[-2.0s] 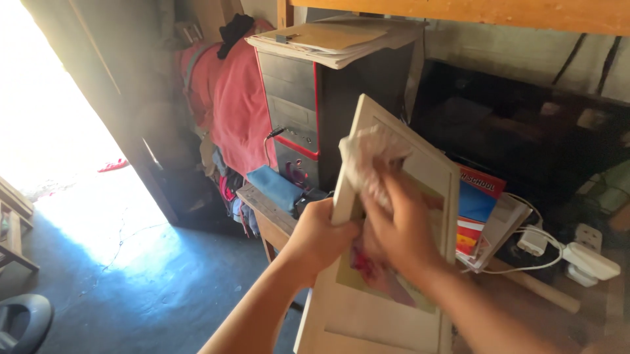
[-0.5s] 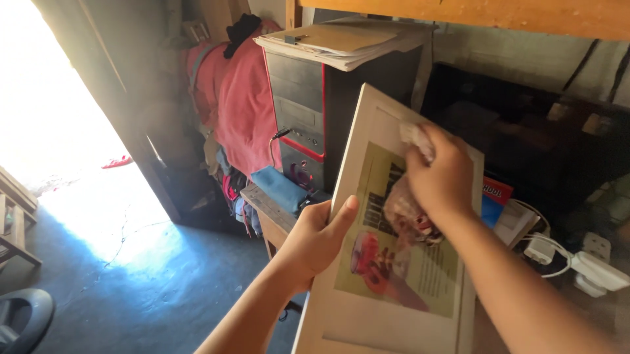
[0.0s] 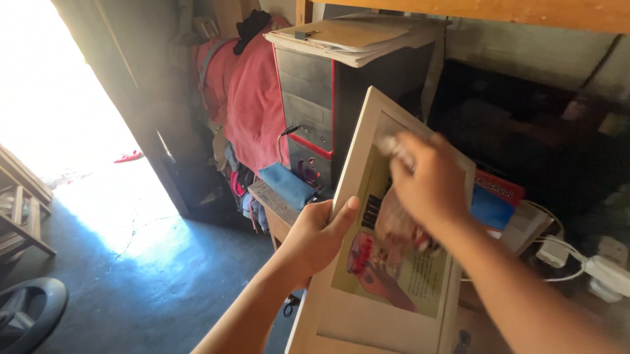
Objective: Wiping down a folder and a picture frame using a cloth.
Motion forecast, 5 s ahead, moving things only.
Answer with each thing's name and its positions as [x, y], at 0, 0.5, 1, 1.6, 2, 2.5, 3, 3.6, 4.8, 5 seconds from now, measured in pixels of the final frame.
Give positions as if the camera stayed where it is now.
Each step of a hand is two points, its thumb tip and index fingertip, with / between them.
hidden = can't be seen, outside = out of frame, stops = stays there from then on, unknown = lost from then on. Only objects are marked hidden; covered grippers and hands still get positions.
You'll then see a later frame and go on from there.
white picture frame: [392, 234] [378, 240] [342, 228] [319, 228] [322, 233] [296, 229] [319, 228] [332, 234] [341, 226] [348, 232]
white patterned cloth: [396, 202] [375, 181] [333, 270] [295, 289] [358, 248] [350, 280] [294, 288] [301, 239] [381, 227] [329, 222]
left hand: [356, 201]/[353, 229] [341, 204]/[346, 229] [289, 208]/[303, 232] [251, 211]/[278, 231] [272, 217]/[291, 230] [230, 220]/[259, 234] [256, 212]/[281, 228] [278, 214]/[295, 233] [283, 201]/[302, 225] [294, 203]/[302, 236]
right hand: [398, 162]/[399, 138] [374, 153]/[378, 127] [332, 259]/[331, 215] [289, 275]/[286, 226] [360, 205]/[367, 175] [348, 254]/[347, 215] [292, 272]/[279, 215] [300, 226]/[297, 174] [379, 192]/[382, 163] [331, 193]/[327, 155]

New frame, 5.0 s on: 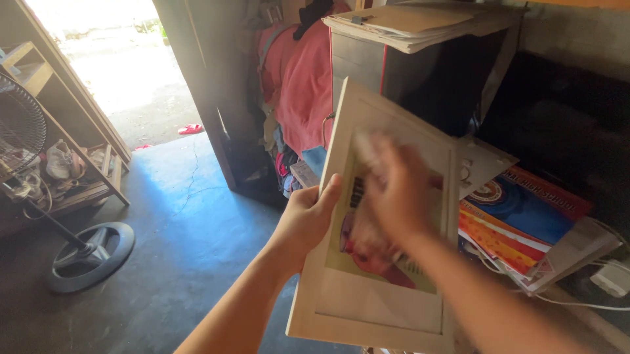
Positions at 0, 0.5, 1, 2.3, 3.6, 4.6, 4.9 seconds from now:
white picture frame: [386, 214] [380, 225] [404, 222] [525, 267] [504, 256] [524, 240] [519, 262]
white patterned cloth: [369, 202] [412, 234] [436, 267] [536, 334] [530, 321] [607, 287] [586, 295]
left hand: [338, 179]/[341, 211] [319, 195]/[335, 219] [342, 192]/[361, 214] [456, 217]/[473, 241] [449, 212]/[452, 236] [461, 215]/[455, 228] [458, 157]/[443, 174]
right hand: [374, 174]/[377, 136] [411, 200]/[413, 171] [428, 250]/[424, 214] [527, 316]/[514, 269] [530, 302]/[537, 258] [623, 223]/[617, 220] outside

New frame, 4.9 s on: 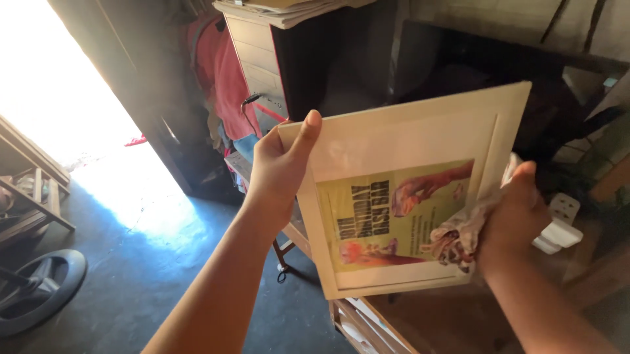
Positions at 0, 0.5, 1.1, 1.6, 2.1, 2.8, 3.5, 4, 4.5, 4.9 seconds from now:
white picture frame: [402, 206] [394, 196] [379, 199] [379, 212] [385, 204] [408, 201] [409, 196] [404, 182] [415, 218] [425, 226]
white patterned cloth: [471, 226] [508, 170] [409, 123] [347, 144] [478, 140] [497, 131] [517, 110] [489, 168] [480, 187] [471, 193]
left hand: [316, 117]/[319, 136] [342, 118]/[326, 99] [353, 140]/[343, 120] [353, 144]/[347, 121] [352, 137]/[340, 117] [367, 137]/[350, 116] [366, 137]/[347, 110] [430, 112]/[397, 101] [323, 167]/[312, 165] [407, 192]/[386, 157]
right hand: [526, 165]/[505, 165] [567, 113]/[571, 108] [393, 87]/[417, 85] [332, 85]/[360, 86] [459, 72]/[489, 72] [486, 66]/[512, 71] [534, 58]/[544, 62] [547, 106]/[532, 112] [466, 136]/[491, 137] [454, 148]/[479, 141]

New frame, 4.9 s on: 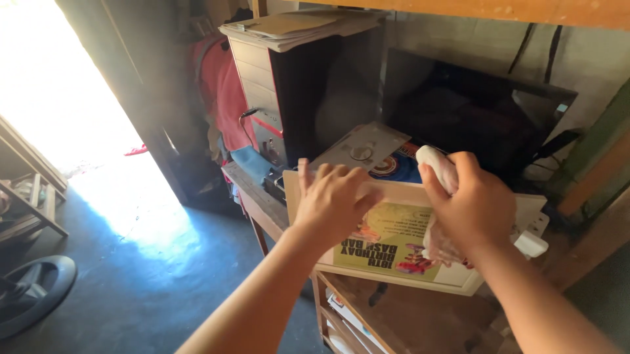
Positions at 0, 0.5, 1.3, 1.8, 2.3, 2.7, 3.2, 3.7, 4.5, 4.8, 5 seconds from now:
white picture frame: [399, 236] [402, 240] [379, 233] [384, 229] [384, 228] [374, 228] [381, 231] [385, 231] [381, 231] [371, 217] [367, 186]
white patterned cloth: [439, 206] [472, 214] [470, 207] [403, 199] [389, 201] [460, 202] [385, 201] [391, 207] [488, 199] [458, 227] [473, 170]
left hand: [383, 205]/[365, 172] [393, 192]/[378, 188] [372, 194]/[355, 182] [372, 189]/[359, 181] [372, 194]/[356, 185] [368, 192]/[350, 182] [368, 193]/[358, 184] [375, 197]/[356, 191] [376, 196]/[358, 185] [337, 183]/[324, 185] [309, 173]/[300, 178]
right hand: [424, 166]/[446, 160] [456, 175]/[478, 173] [454, 165]/[474, 159] [380, 167]/[400, 166] [373, 168]/[395, 168] [444, 165]/[462, 162] [369, 171]/[388, 171] [377, 172]/[400, 175] [551, 168]/[514, 178] [494, 187]/[496, 184] [498, 118]/[507, 119]

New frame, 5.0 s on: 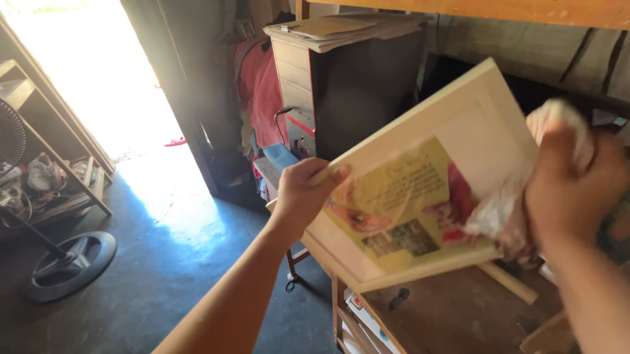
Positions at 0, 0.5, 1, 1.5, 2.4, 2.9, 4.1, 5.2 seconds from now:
white picture frame: [406, 192] [444, 186] [448, 204] [439, 207] [440, 208] [442, 210] [455, 213] [451, 214]
white patterned cloth: [522, 187] [502, 128] [473, 152] [456, 154] [544, 157] [444, 153] [465, 144] [508, 153]
left hand: [348, 173]/[338, 178] [355, 196]/[354, 208] [319, 121]/[317, 125] [404, 129]/[381, 97] [421, 149]/[393, 126] [417, 153]/[392, 129] [433, 152]/[403, 131] [420, 155]/[387, 138]
right hand: [557, 134]/[566, 136] [492, 66]/[515, 55] [450, 104]/[486, 109] [432, 104]/[464, 111] [553, 103]/[576, 116] [425, 119]/[452, 123] [450, 122]/[470, 124] [499, 120]/[528, 125]

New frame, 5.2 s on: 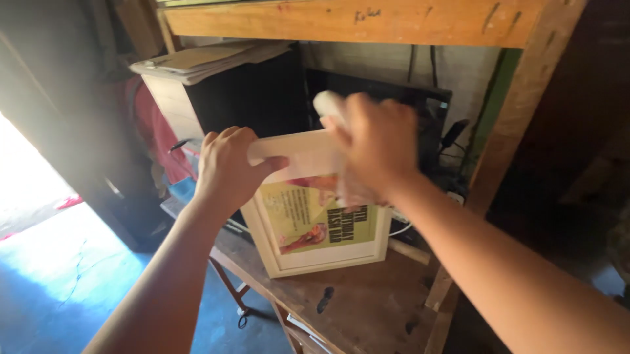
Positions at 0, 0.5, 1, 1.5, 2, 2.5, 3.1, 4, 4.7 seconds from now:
white picture frame: [323, 208] [323, 207] [311, 193] [333, 209] [317, 223] [320, 226] [316, 226] [311, 226] [309, 231]
white patterned cloth: [343, 148] [404, 139] [380, 187] [325, 177] [277, 201] [313, 203] [254, 213] [275, 207] [386, 195]
left hand: [283, 164]/[251, 155] [287, 165]/[257, 154] [250, 176]/[223, 174] [249, 225]/[229, 220] [254, 210]/[239, 181] [265, 214]/[251, 204] [264, 215]/[255, 206] [266, 213]/[255, 199] [268, 215]/[255, 200]
right hand: [327, 122]/[349, 122] [460, 101]/[430, 115] [393, 138]/[388, 147] [292, 153]/[333, 148] [251, 194]/[284, 180] [287, 189]/[310, 181] [243, 194]/[252, 176] [262, 180]/[284, 184] [374, 158]/[391, 170]

